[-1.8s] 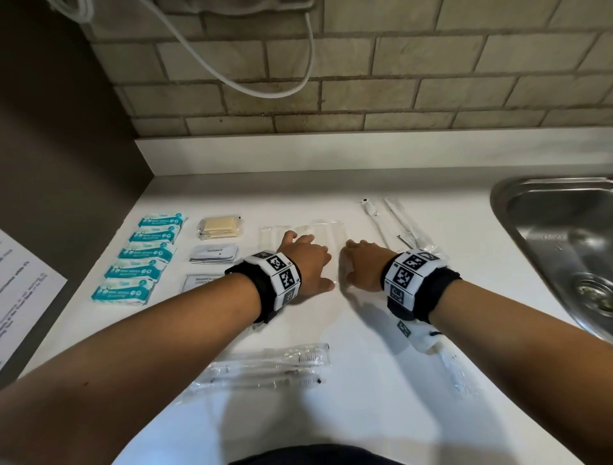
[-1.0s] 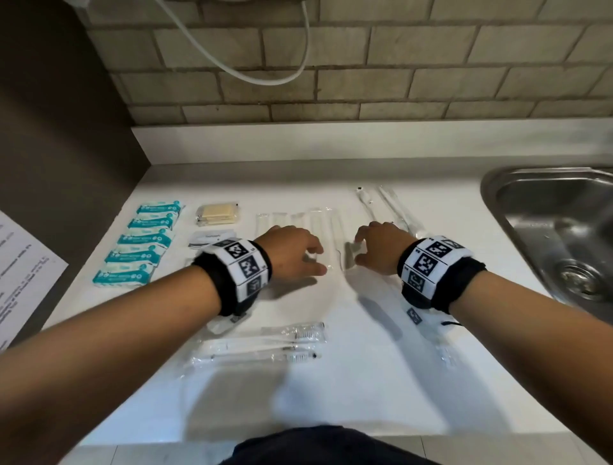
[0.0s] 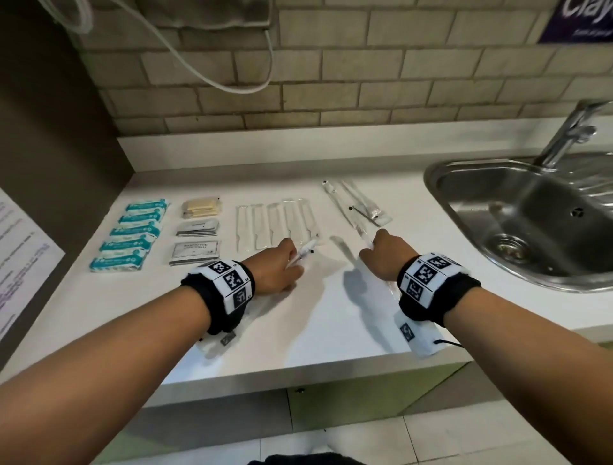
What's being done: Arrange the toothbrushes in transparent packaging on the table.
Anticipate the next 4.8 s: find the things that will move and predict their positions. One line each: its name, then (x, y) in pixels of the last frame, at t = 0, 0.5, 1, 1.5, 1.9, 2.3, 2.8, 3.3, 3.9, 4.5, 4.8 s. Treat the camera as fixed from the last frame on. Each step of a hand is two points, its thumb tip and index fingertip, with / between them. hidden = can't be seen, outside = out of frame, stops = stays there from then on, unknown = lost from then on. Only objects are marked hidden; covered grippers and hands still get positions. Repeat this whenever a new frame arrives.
toothbrush in clear wrapper: (273, 275) (326, 203) (333, 199) (340, 194) (335, 198) (334, 198) (322, 205) (334, 202) (333, 214) (333, 187) (335, 172)
toothbrush in clear wrapper: (276, 270) (327, 203) (334, 200) (342, 195) (339, 201) (338, 201) (328, 210) (338, 205) (339, 215) (340, 188) (343, 172)
toothbrush in clear wrapper: (378, 251) (389, 190) (383, 196) (395, 181) (387, 192) (394, 201) (382, 237) (417, 166) (404, 142) (403, 164) (400, 179)
toothbrush in clear wrapper: (341, 206) (341, 206) (341, 212) (345, 200) (346, 207) (346, 207) (338, 215) (348, 210) (357, 217) stops
toothbrush in clear wrapper: (362, 200) (362, 200) (360, 207) (376, 196) (370, 207) (376, 215) (364, 255) (405, 177) (395, 156) (368, 171) (364, 163)
flat white sachet: (372, 215) (372, 215) (372, 215) (372, 215) (372, 215) (380, 232) (380, 284) stops
left hand: (303, 269)/(291, 262) (347, 184)/(324, 187) (348, 199)/(332, 189) (356, 178)/(349, 189) (360, 191)/(349, 198) (356, 189)/(345, 193) (345, 201)/(339, 205) (356, 195)/(340, 203) (356, 207)/(344, 217) (359, 165)/(347, 166) (365, 159)/(355, 155)
right hand: (365, 248)/(378, 244) (383, 191)/(391, 190) (361, 207)/(378, 205) (376, 192)/(386, 195) (375, 215)/(382, 212) (383, 227)/(391, 220) (380, 272)/(384, 263) (405, 191)/(406, 187) (390, 166)/(396, 163) (367, 172)/(369, 178) (384, 180)/(379, 187)

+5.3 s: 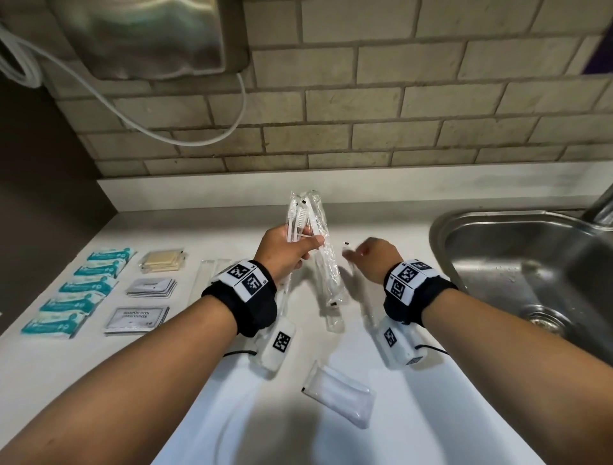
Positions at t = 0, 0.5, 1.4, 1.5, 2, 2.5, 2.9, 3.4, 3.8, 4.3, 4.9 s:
toothbrush in clear wrapper: (290, 249) (293, 262) (303, 279) (302, 280) (306, 296) (306, 299) (306, 300) (306, 299) (307, 295) (305, 301) (306, 303)
toothbrush in clear wrapper: (298, 251) (300, 265) (316, 289) (315, 287) (315, 297) (315, 297) (316, 298) (334, 295) (338, 294) (328, 301) (327, 302)
toothbrush in clear wrapper: (330, 290) (330, 290) (330, 290) (330, 290) (324, 292) (326, 297) (327, 296) (344, 293) stops
toothbrush in clear wrapper: (324, 249) (332, 229) (343, 284) (343, 285) (341, 289) (351, 288) (359, 290) stops
left hand: (322, 238)/(312, 235) (313, 238)/(310, 239) (325, 260)/(316, 270) (320, 260)/(312, 269) (310, 277)/(302, 274) (318, 281)/(305, 286) (316, 292)/(303, 296) (316, 293)/(306, 295) (315, 287)/(304, 291) (299, 295)/(292, 294) (320, 324)/(307, 283)
right hand: (345, 251)/(358, 258) (331, 224)/(333, 227) (333, 278)/(329, 269) (326, 287)/(323, 270) (322, 306)/(318, 289) (341, 303)/(337, 291) (311, 292)/(327, 288) (327, 289)/(335, 289) (335, 294)/(344, 290) (337, 305)/(333, 297) (336, 331)/(330, 292)

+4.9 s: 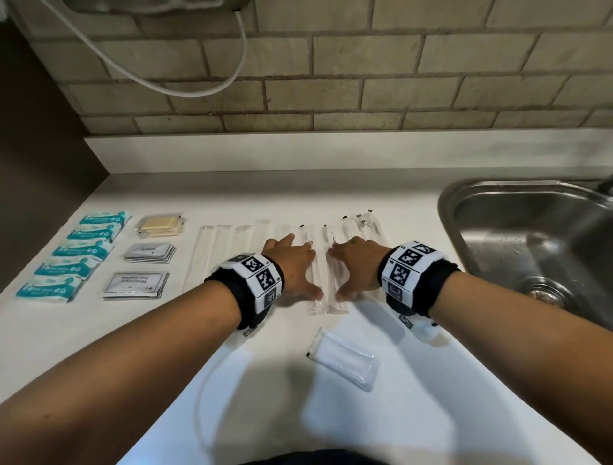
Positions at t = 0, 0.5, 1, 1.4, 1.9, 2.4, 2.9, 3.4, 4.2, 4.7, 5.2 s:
toothbrush in clear wrapper: (379, 257) (379, 257) (379, 257) (379, 257) (407, 256) (413, 258) (422, 260) (418, 261) (412, 262) (409, 263) (407, 256)
toothbrush in clear wrapper: (366, 260) (366, 260) (366, 260) (366, 260) (377, 262) (381, 262) (387, 269) (392, 270) (388, 266) (386, 266) (384, 260)
left hand: (325, 292)/(311, 251) (322, 285)/(311, 248) (325, 285)/(314, 247) (364, 270)/(359, 243) (372, 290)/(360, 266) (391, 250)/(386, 248) (384, 255)/(379, 242) (414, 282)/(395, 263) (410, 304)/(390, 256) (408, 304)/(387, 258) (395, 270)/(383, 247)
right hand: (341, 299)/(335, 260) (342, 295)/(337, 256) (341, 293)/(336, 252) (376, 258)/(370, 234) (383, 282)/(373, 266) (404, 263)/(398, 250) (416, 265)/(417, 253) (419, 276)/(403, 243) (418, 293)/(409, 255) (418, 296)/(409, 261) (409, 275)/(398, 243)

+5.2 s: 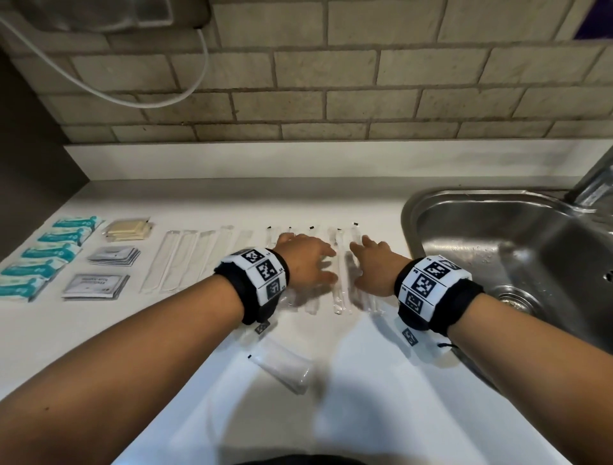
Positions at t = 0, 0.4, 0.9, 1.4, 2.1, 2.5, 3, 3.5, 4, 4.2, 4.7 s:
left hand: (341, 275)/(335, 252) (211, 270)/(216, 264) (216, 289)/(215, 274) (216, 294)/(218, 273) (217, 292)/(216, 273) (211, 276)/(213, 258) (195, 286)/(192, 276) (184, 267)/(191, 251) (157, 277)/(157, 266) (155, 281)/(153, 271) (154, 282)/(153, 273)
right hand: (358, 280)/(352, 249) (230, 278)/(246, 265) (219, 287)/(234, 275) (235, 294)/(244, 283) (239, 294)/(245, 280) (229, 291)/(238, 282) (220, 293)/(225, 285) (196, 285)/(203, 281) (171, 275)/(180, 275) (171, 276)/(180, 277) (174, 288)/(180, 283)

